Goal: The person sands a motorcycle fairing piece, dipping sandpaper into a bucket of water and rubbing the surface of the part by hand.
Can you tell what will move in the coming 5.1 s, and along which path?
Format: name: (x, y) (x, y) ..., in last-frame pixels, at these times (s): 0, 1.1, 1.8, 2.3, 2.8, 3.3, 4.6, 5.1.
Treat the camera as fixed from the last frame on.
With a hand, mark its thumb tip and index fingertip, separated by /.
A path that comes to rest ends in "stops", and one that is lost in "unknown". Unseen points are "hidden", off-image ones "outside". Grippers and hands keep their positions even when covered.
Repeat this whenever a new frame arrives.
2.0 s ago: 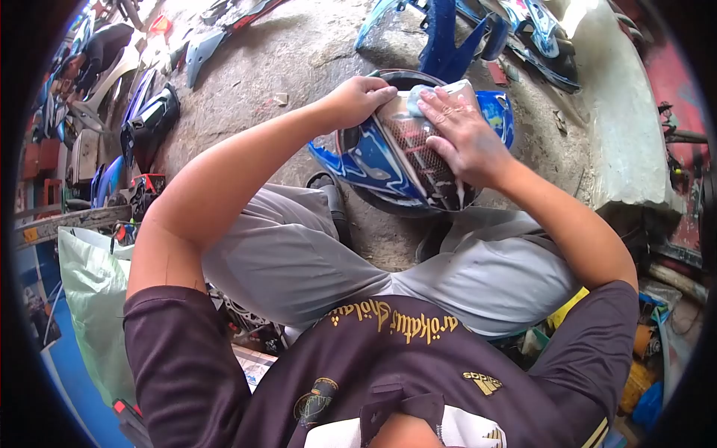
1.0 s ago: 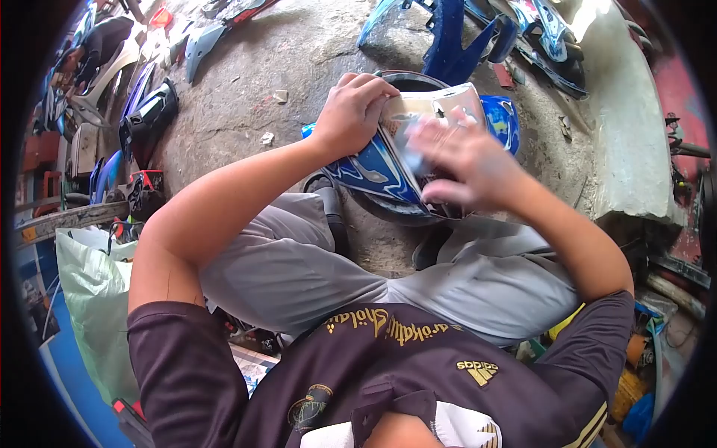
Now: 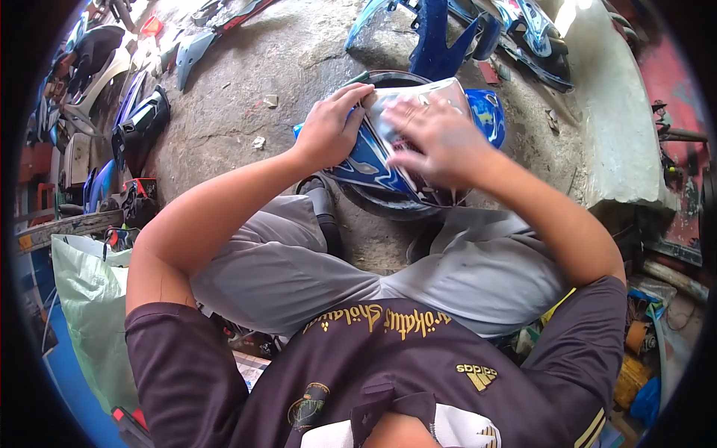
blue motorcycle headlight fairing: (403, 137) (407, 132) (413, 128) (412, 125) (418, 137) (412, 141) (458, 133) (457, 143)
small light blue sanding pad: (389, 121) (417, 127) (469, 106) (433, 113) (417, 104) hidden (493, 140) hidden
left hand: (360, 108)/(369, 88) (375, 118)/(383, 97) (375, 115)/(382, 95) (406, 149)/(382, 91) (390, 170)/(404, 108) (352, 174)/(385, 119) (405, 179)/(413, 123) (441, 174)/(448, 130)
right hand: (389, 159)/(393, 110) (433, 165)/(419, 143) (476, 121)/(466, 110) (455, 126)/(441, 116) (436, 111)/(425, 102) (436, 86)/(430, 84) (495, 149)/(489, 139) (498, 127)/(495, 119)

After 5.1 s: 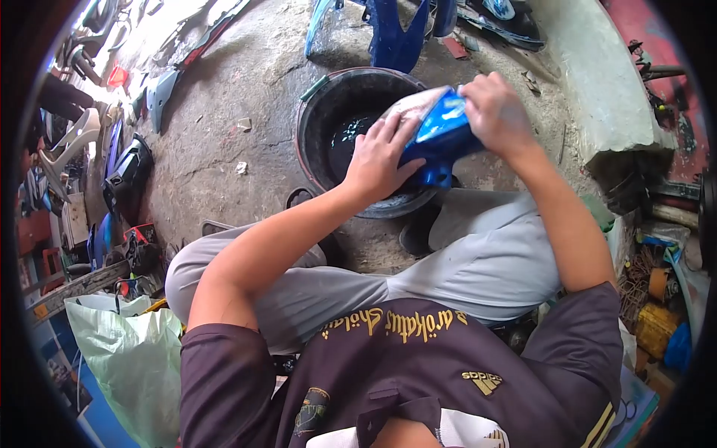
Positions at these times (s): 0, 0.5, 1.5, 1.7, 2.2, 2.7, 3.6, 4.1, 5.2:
blue motorcycle headlight fairing: (428, 129) (443, 147) (447, 148) (449, 149) (453, 148) (452, 82) (344, 84) (336, 85) (325, 84)
small light blue sanding pad: hidden hidden hidden hidden (514, 139) (473, 147) (405, 162) hidden hidden
left hand: (419, 164)/(416, 117) (429, 183)/(431, 138) (426, 180)/(426, 138) (426, 183)/(427, 141) (424, 178)/(426, 126) (412, 116)/(391, 49) (363, 130)/(361, 73) (344, 119)/(329, 66) (326, 113)/(318, 69)
right hand: (467, 103)/(462, 94) (461, 161)/(460, 159) (479, 159)/(477, 155) (508, 147)/(507, 146) (520, 142)/(517, 142) (538, 108)/(535, 105) (425, 165)/(408, 161) (396, 153)/(391, 142) (372, 169)/(373, 167)

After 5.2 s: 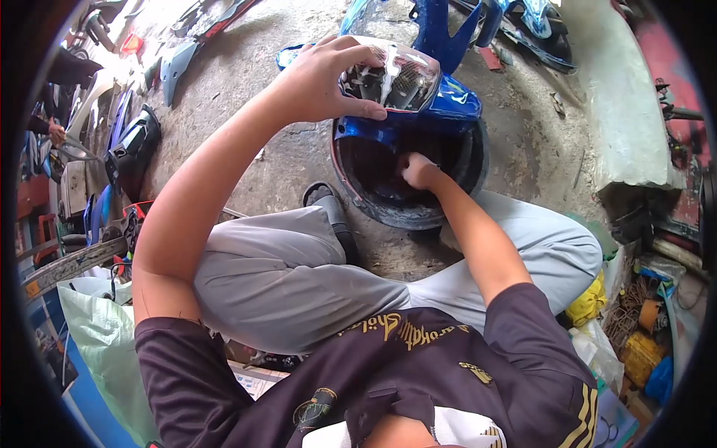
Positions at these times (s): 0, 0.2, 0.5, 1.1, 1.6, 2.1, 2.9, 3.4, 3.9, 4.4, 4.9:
blue motorcycle headlight fairing: (383, 84) (380, 93) (377, 98) (378, 91) (381, 87) (382, 87) (376, 91) (377, 94) (383, 115) (388, 108) (400, 108)
brown-gray folded sandpaper: hidden hidden hidden hidden hidden hidden hidden (402, 159) (479, 111) (434, 106) (446, 114)
left hand: (382, 117)/(376, 65) (381, 127)/(376, 73) (391, 144)/(385, 83) (389, 126)/(384, 68) (391, 123)/(382, 64) (391, 125)/(384, 67) (393, 124)/(383, 66) (389, 125)/(384, 68) (387, 144)/(390, 83) (382, 141)/(395, 71) (386, 137)/(401, 68)
right hand: (399, 173)/(399, 171) (411, 158)/(407, 151) (418, 166)/(417, 153) (389, 157)/(394, 146) (373, 166)/(376, 154) (377, 159)/(379, 146) (384, 160)/(383, 159) (396, 170)/(397, 160) (488, 127)/(484, 100) (456, 134)/(433, 101) (465, 137)/(445, 109)

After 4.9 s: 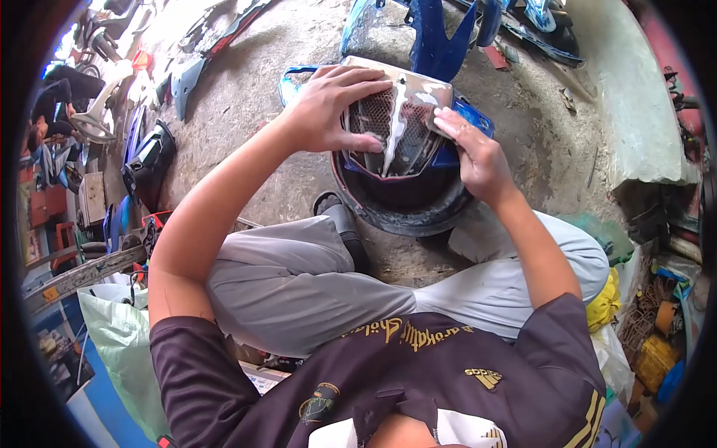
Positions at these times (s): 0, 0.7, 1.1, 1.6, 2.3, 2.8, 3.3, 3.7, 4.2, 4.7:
blue motorcycle headlight fairing: (390, 121) (394, 119) (393, 119) (396, 116) (403, 124) (407, 134) (409, 135) stops
brown-gray folded sandpaper: (438, 123) (445, 126) (449, 128) (456, 127) (464, 126) (460, 146) (453, 175) (462, 162) (453, 188) (456, 181)
left hand: (377, 151)/(389, 80) (379, 151)/(392, 83) (378, 147)/(392, 81) (394, 131)/(387, 72) (388, 146)/(387, 79) (384, 160)/(404, 94) (391, 146)/(406, 97) (413, 145)/(405, 93) (408, 139)/(405, 93) (409, 138)/(407, 95)
right hand: (460, 145)/(436, 119) (433, 180)/(412, 164) (467, 138)/(451, 121) (471, 152)/(459, 140) (478, 139)/(467, 130) (480, 154)/(466, 145) (471, 187)/(462, 173) (472, 180)/(469, 166) (440, 206)/(450, 175) (467, 195)/(458, 189)

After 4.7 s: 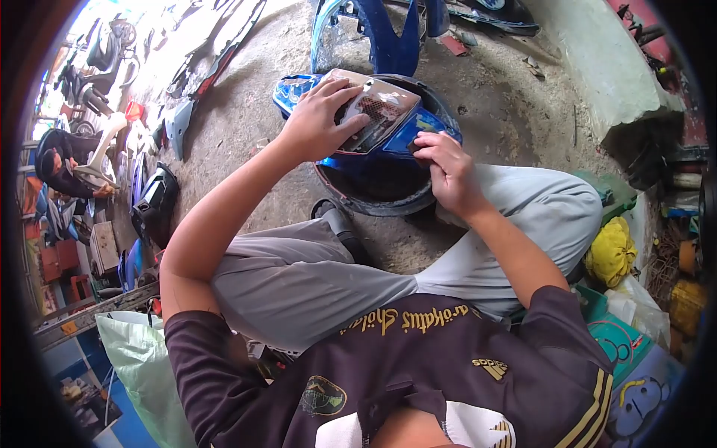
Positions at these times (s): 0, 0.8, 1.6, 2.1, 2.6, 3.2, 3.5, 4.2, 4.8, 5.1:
brown-gray folded sandpaper: (418, 149) (422, 140) (422, 132) (418, 132) (406, 146) (399, 143) (400, 143) (397, 149) (422, 127) (420, 128)
right hand: (432, 160)/(421, 155) (427, 162)/(421, 146) (428, 154)/(428, 137) (416, 165)/(418, 138) (410, 169)/(405, 146) (396, 179)/(399, 137) (396, 184)/(397, 141) (390, 191)/(398, 144) (418, 145)/(426, 118) (413, 152)/(422, 120)

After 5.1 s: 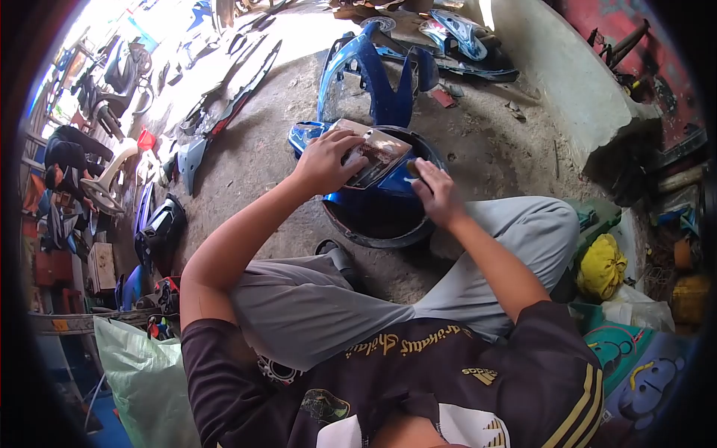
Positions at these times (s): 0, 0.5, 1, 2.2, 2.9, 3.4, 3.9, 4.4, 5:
brown-gray folded sandpaper: (413, 168) (395, 185) (407, 175) (400, 173) (399, 175) (392, 184) (408, 168) (390, 181) (402, 172)
right hand: (408, 188)/(415, 162) (396, 209)/(400, 174) (403, 194)/(412, 164) (396, 202)/(406, 169) (395, 202)/(404, 170) (394, 213)/(398, 175) (408, 185)/(413, 164) (389, 212)/(395, 180) (400, 198)/(409, 170)

